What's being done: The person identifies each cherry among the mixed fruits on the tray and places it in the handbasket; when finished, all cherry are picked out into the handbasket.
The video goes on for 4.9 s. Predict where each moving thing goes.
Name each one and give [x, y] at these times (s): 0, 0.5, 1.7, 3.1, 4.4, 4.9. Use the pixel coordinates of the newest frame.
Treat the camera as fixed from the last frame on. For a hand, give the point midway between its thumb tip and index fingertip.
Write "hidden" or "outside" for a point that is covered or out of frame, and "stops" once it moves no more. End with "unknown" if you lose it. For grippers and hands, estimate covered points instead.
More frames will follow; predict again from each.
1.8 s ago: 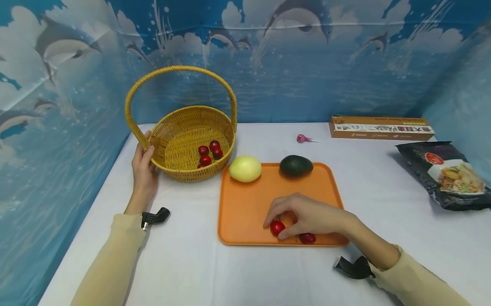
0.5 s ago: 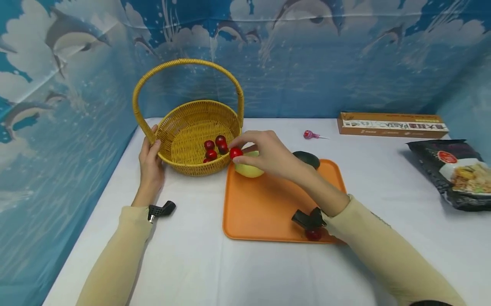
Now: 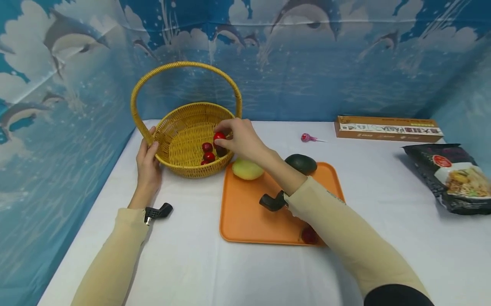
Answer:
red cherry: [219, 138] [226, 151] stops
red cherry with long stem: hidden hidden [317, 222] [317, 222] [307, 214] [306, 208]
right hand: [221, 137] [226, 126] [283, 166] [324, 216] [313, 215] [313, 210]

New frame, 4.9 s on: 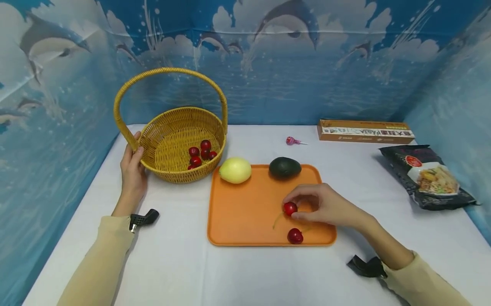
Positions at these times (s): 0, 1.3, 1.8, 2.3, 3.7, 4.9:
red cherry with long stem: [290, 208] [218, 146] [200, 148] [180, 141] stops
right hand: [297, 210] [223, 146] [205, 147] [201, 141] [270, 187] [300, 229]

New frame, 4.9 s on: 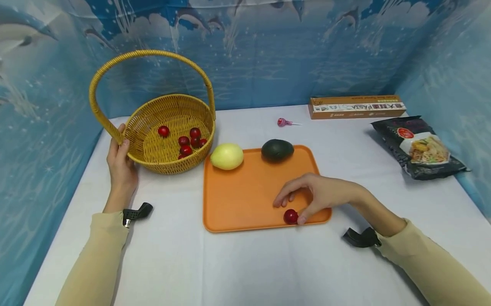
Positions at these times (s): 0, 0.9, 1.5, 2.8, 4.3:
dark red cherry: [291, 217] [282, 202] [275, 192] [195, 130] [185, 139]
right hand: [294, 213] [286, 207] [279, 194] [200, 128] [222, 135]

